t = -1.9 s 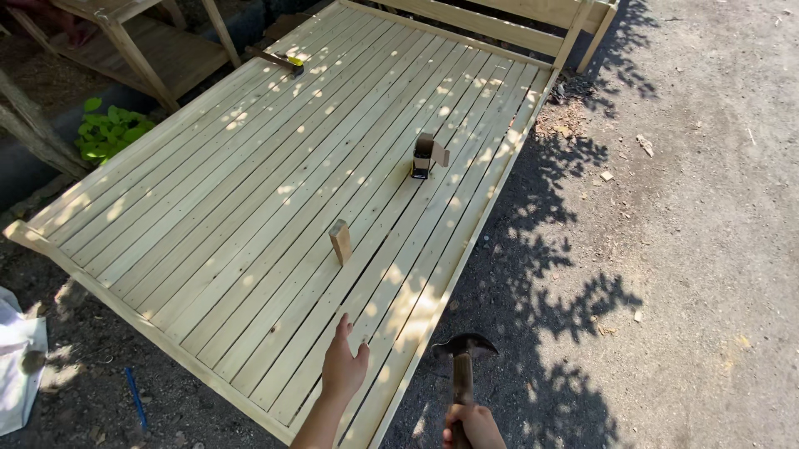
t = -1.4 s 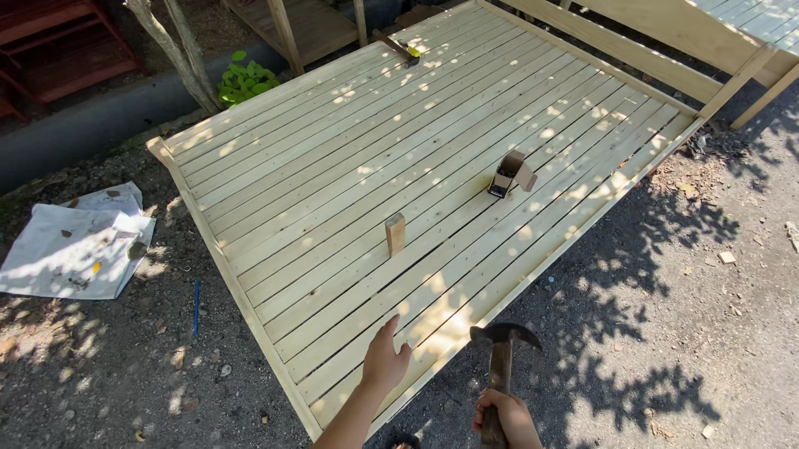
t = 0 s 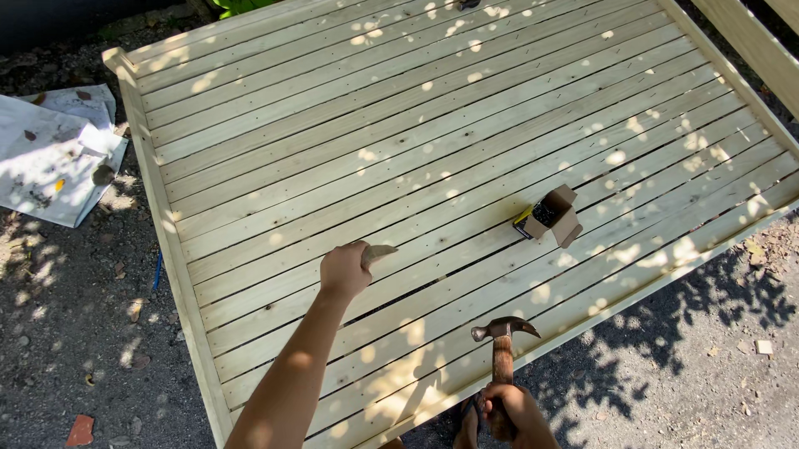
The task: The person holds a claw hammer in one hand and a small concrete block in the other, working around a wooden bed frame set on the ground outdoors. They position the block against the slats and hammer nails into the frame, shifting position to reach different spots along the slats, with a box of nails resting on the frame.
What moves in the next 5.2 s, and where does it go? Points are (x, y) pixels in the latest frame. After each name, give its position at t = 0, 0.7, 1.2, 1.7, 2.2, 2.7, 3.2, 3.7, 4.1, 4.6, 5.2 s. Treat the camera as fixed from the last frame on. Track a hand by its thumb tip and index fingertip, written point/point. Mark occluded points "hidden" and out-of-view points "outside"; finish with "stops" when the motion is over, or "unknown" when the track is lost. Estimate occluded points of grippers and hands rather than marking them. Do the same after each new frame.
claw hammer with wooden handle: (502, 358) (528, 330) (514, 326) (489, 313) (448, 344) (448, 347) (451, 347) (469, 358) (510, 367) (492, 389) (439, 384)
small wedge-shaped block: (376, 253) (438, 319) (422, 323) (440, 303) (435, 301) (429, 306) (421, 312) (429, 313) (426, 318) stops
left hand: (367, 264)/(368, 252) (418, 320)/(417, 306) (397, 334)/(398, 316) (438, 306)/(427, 295) (425, 304)/(419, 297) (419, 308)/(417, 301) (423, 315)/(419, 307) (426, 326)/(411, 299) (393, 333)/(387, 301) (367, 321)/(369, 292) (381, 336)/(386, 310)
right hand: (484, 385)/(482, 392) (520, 364)/(519, 366) (513, 366)/(514, 366) (501, 354)/(506, 347) (473, 383)/(474, 373) (468, 388)/(470, 376) (468, 392)/(464, 378) (479, 402)/(479, 389) (491, 402)/(493, 408) (451, 423)/(458, 421) (416, 431)/(431, 417)

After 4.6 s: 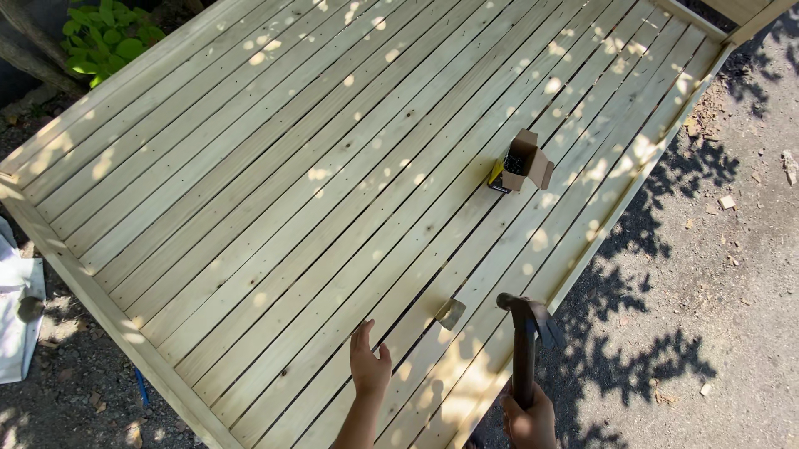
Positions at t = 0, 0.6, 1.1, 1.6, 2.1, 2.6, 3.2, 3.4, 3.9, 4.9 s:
claw hammer with wooden handle: (524, 347) (473, 363) (486, 310) (467, 292) (462, 291) (506, 344) (521, 358) (495, 354) (520, 358) (483, 396)
small wedge-shaped block: (451, 313) (451, 313) (451, 313) (451, 313) (451, 313) (442, 319) (417, 350) (433, 330) (463, 345) (499, 346)
left hand: (383, 338)/(372, 308) (401, 344)/(395, 317) (407, 322)/(405, 301) (397, 314)/(392, 300) (391, 330)/(392, 309) (446, 316)/(436, 304) (395, 380)/(385, 366) (413, 352)/(406, 345) (442, 355)/(428, 353) (489, 346)/(477, 337)
right hand: (501, 395)/(506, 390) (471, 418)/(479, 397) (484, 349)/(485, 344) (470, 313)/(473, 305) (459, 316)/(462, 316) (497, 383)/(500, 382) (505, 398)/(509, 397) (486, 400)/(490, 400) (501, 394)/(506, 398) outside/(488, 443)

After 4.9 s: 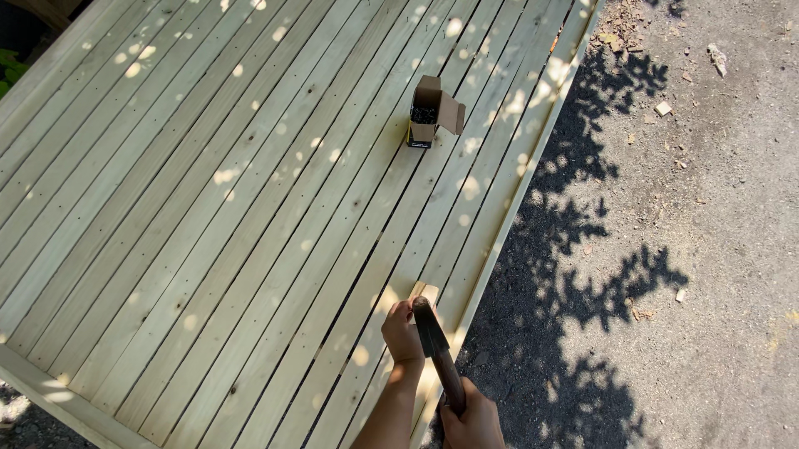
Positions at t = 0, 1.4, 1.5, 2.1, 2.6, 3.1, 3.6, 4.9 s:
claw hammer with wooden handle: (439, 353) (451, 360) (463, 373) (513, 430) outside outside outside (428, 428)
small wedge-shaped block: (423, 296) (423, 297) (423, 298) (419, 319) stops
left hand: (429, 301)/(416, 295) (431, 308)/(419, 293) (430, 313)/(414, 299) (373, 414)/(367, 395) outside outside outside (367, 349)/(375, 334)
right hand: (451, 408)/(454, 398) (452, 409)/(455, 393) (463, 421)/(467, 393) outside outside outside outside outside

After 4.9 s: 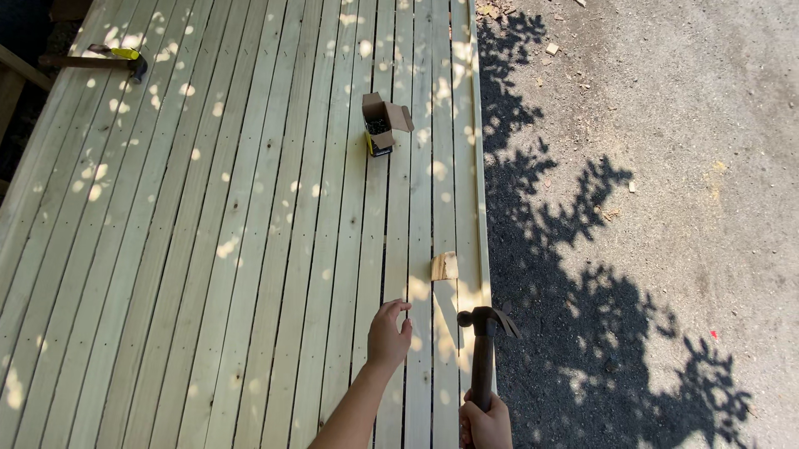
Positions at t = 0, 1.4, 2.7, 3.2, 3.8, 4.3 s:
claw hammer with wooden handle: (483, 354) (496, 335) (485, 332) (484, 332) (488, 334) (478, 318)
small wedge-shaped block: (444, 267) (442, 296) (441, 279) (443, 284) (451, 274) (444, 273)
left hand: (409, 318)/(410, 303) (459, 333)/(446, 314) (457, 308)/(445, 292) (461, 320)/(449, 303) (465, 283)/(441, 258) (401, 289)/(392, 270)
right hand: (459, 404)/(463, 396) (477, 385)/(482, 380) (467, 385)/(472, 381) (467, 381)/(472, 377) (473, 386)/(477, 382) (455, 368)/(460, 359)

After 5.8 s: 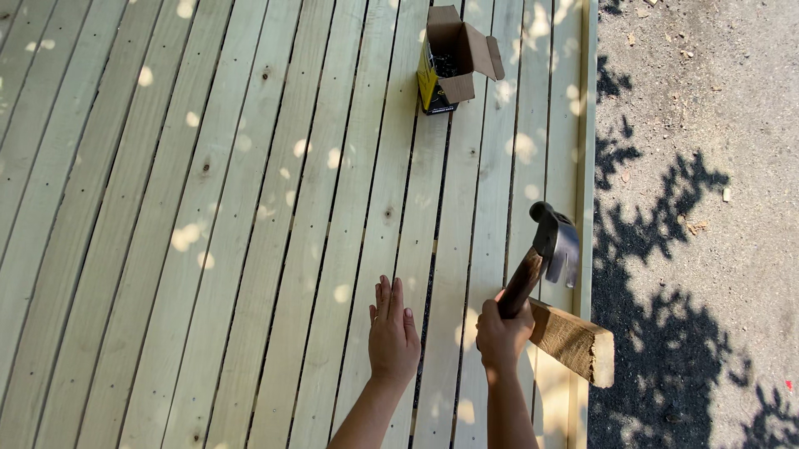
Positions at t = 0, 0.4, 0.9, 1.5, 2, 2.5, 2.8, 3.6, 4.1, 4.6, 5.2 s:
claw hammer with wooden handle: (533, 262) (496, 280) (456, 259) (481, 250) (433, 250) (473, 415) outside outside (653, 370) (566, 293) (557, 275)
left hand: (406, 309)/(396, 279) (397, 316)/(386, 288) (361, 315)/(349, 288) (358, 311)/(344, 283) (347, 318)/(334, 285) (341, 401)/(333, 349) outside/(358, 402) outside (558, 387)/(533, 341) (489, 332)/(465, 306) (443, 331)/(422, 306)
right hand: (489, 306)/(492, 308) (471, 321)/(473, 325) (444, 318)/(449, 321) (447, 293)/(450, 293) (428, 294)/(430, 298) outside outside outside (631, 434)/(635, 439) (559, 337)/(566, 342) (553, 307)/(552, 302)

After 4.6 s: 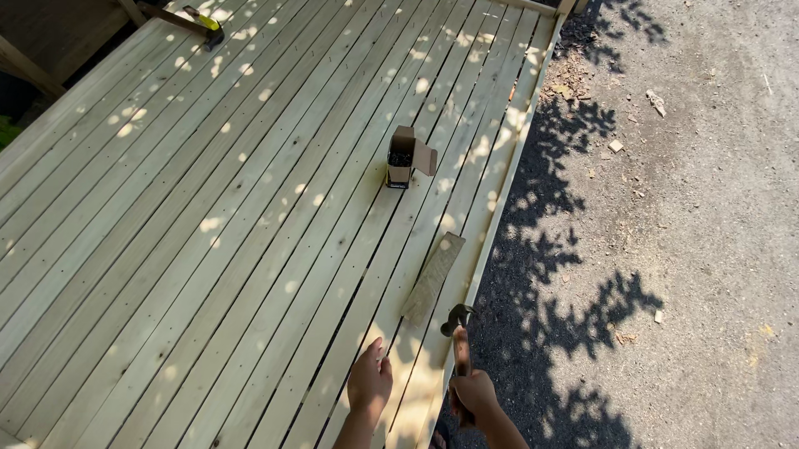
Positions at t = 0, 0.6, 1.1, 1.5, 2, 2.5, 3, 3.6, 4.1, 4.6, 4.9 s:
claw hammer with wooden handle: (461, 348) (459, 333) (442, 335) (447, 327) (453, 306) (462, 303) (428, 311) (448, 309) (505, 287) (546, 247) (533, 218)
left hand: (387, 354)/(379, 333) (359, 349)/(349, 326) (351, 338)/(340, 315) (359, 336)/(348, 314) (363, 327)/(351, 304) (357, 329)/(344, 306) (360, 339)/(348, 314) (395, 338)/(379, 301) (399, 302)/(375, 263) (461, 269)/(432, 234) (487, 231)/(463, 200)
right hand: (448, 381)/(451, 386) (449, 356)/(451, 353) (468, 357)/(471, 349) (474, 352)/(472, 344) (460, 345)/(460, 337) (449, 344)/(449, 344) (420, 341)/(422, 348) (446, 363)/(453, 368) (482, 301)/(499, 311) (529, 263)/(534, 271) (520, 241)/(521, 250)

